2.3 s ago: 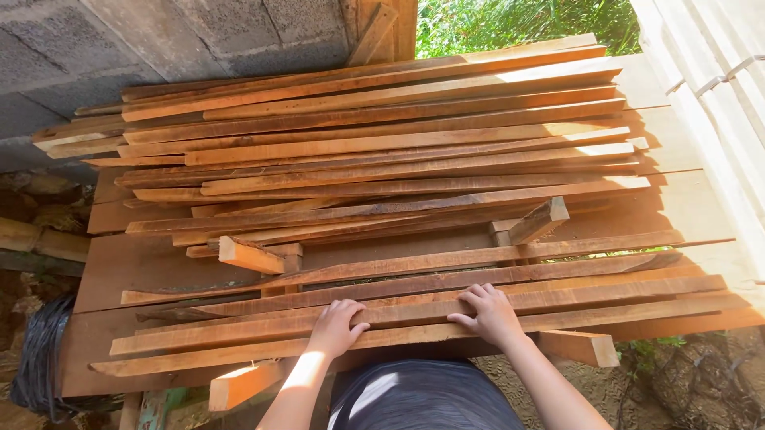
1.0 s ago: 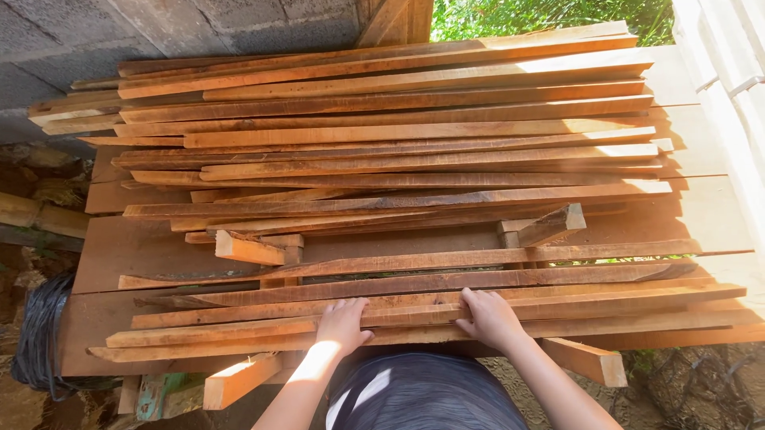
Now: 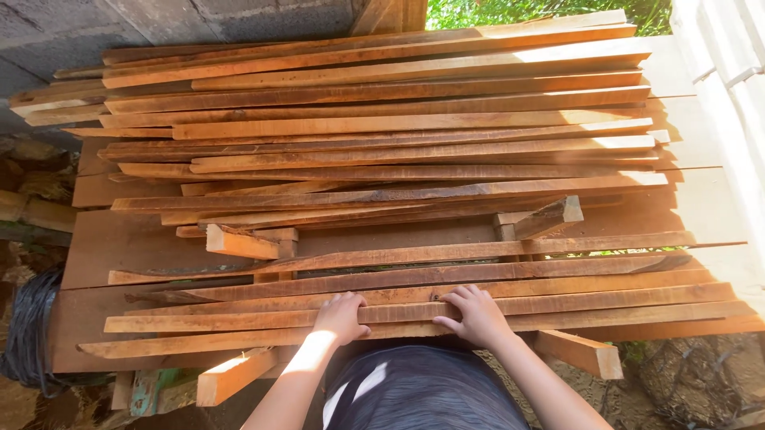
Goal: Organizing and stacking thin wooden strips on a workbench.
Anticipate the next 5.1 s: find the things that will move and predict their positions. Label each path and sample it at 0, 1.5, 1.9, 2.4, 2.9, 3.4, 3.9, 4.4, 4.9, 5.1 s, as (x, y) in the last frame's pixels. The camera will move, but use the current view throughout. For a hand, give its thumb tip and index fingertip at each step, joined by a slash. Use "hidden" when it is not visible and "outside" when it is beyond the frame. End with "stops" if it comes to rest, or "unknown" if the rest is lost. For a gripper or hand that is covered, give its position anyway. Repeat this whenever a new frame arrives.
brown square-ended wooden strip: (416, 312) (421, 307) (422, 309) (420, 307) (418, 310) (426, 325) stops
left hand: (366, 332)/(362, 308) (369, 332)/(366, 305) (369, 330)/(367, 305) (369, 332)/(368, 306) (375, 323)/(376, 308) (382, 343)/(382, 316) (378, 338)/(380, 315) stops
right hand: (437, 320)/(442, 300) (419, 318)/(425, 300) (420, 317)/(425, 301) (418, 317)/(424, 298) (419, 314)/(425, 297) (419, 326)/(424, 312) (429, 335)/(429, 313) stops

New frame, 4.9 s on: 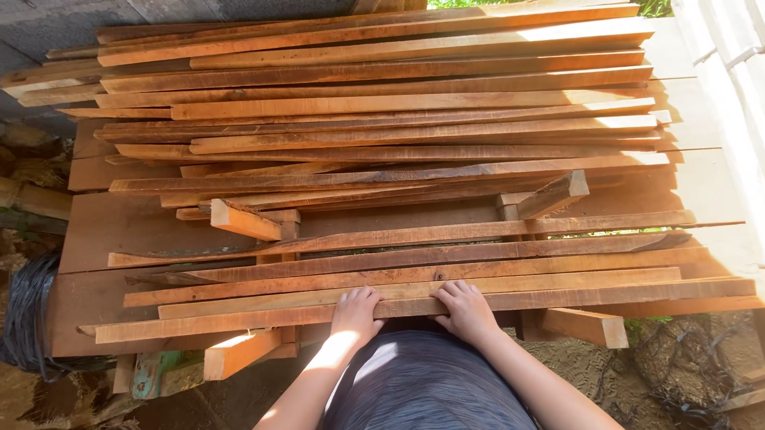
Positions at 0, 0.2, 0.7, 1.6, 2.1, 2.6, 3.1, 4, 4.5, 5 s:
left hand: (380, 322)/(383, 299) (379, 324)/(380, 302) (378, 320)/(375, 303) (394, 323)/(380, 304) (382, 319)/(379, 296) (383, 318)/(379, 297) (388, 315)/(379, 295) (401, 316)/(375, 304) (359, 114)/(345, 101) (340, 73)/(314, 51)
right hand: (439, 317)/(435, 294) (437, 316)/(434, 295) (441, 311)/(441, 292) (433, 314)/(434, 294) (431, 313)/(430, 292) (437, 312)/(432, 289) (428, 310)/(434, 290) (429, 275)/(435, 278) (418, 109)/(430, 82) (420, 55)/(438, 34)

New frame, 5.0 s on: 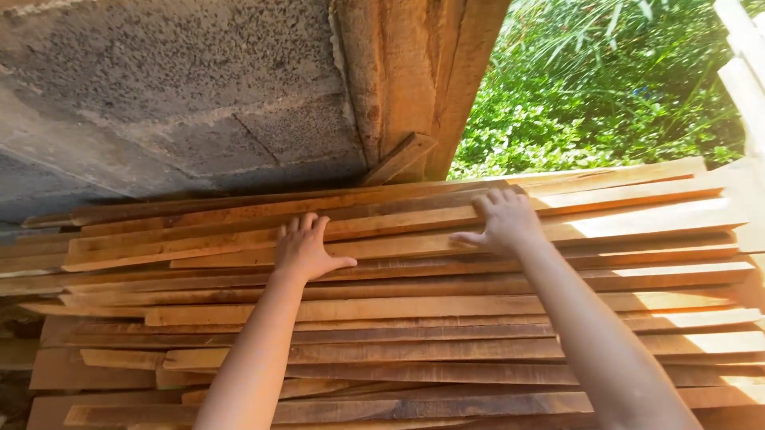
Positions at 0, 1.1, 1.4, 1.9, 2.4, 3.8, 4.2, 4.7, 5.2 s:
long pale wooden strip: hidden hidden hidden hidden hidden (391, 225) (393, 227) (398, 225) (416, 303)
bunch of pale wooden strips: hidden (383, 235) (383, 235) (383, 235) (389, 233) (419, 344) (401, 344) stops
orange-brown wooden strip: (392, 222) (389, 206) (390, 209) outside stops
left hand: (357, 261)/(326, 223) (325, 231)/(311, 207) (324, 224)/(310, 210) (336, 271)/(329, 257) (351, 261)/(333, 221) (394, 377)/(384, 314) (344, 246)/(338, 231) (336, 245)/(328, 221) (368, 314)/(357, 291)
right hand: (456, 236)/(477, 203) (479, 221)/(490, 183) (471, 213)/(476, 189) (511, 273)/(516, 255) (461, 256)/(467, 211) (562, 366)/(554, 310) (477, 257)/(486, 236) (479, 238)/(484, 214) (535, 292)/(538, 268)

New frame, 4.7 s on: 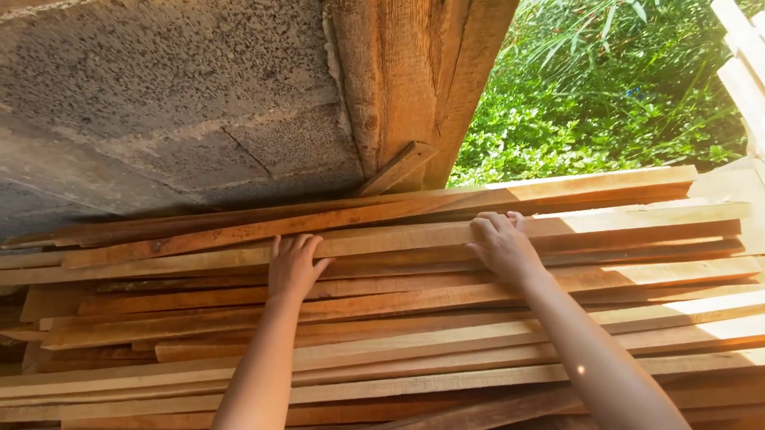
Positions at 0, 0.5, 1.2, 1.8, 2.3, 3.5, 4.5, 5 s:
long pale wooden strip: (388, 239) (410, 318) (401, 363) outside outside outside outside outside
bunch of pale wooden strips: (394, 356) (394, 356) (408, 381) outside stops
left hand: (327, 262)/(318, 238) (362, 331)/(350, 308) (358, 389)/(353, 360) outside outside outside outside outside
right hand: (469, 248)/(473, 224) (527, 300)/(529, 275) (475, 378)/(473, 350) outside outside outside outside outside

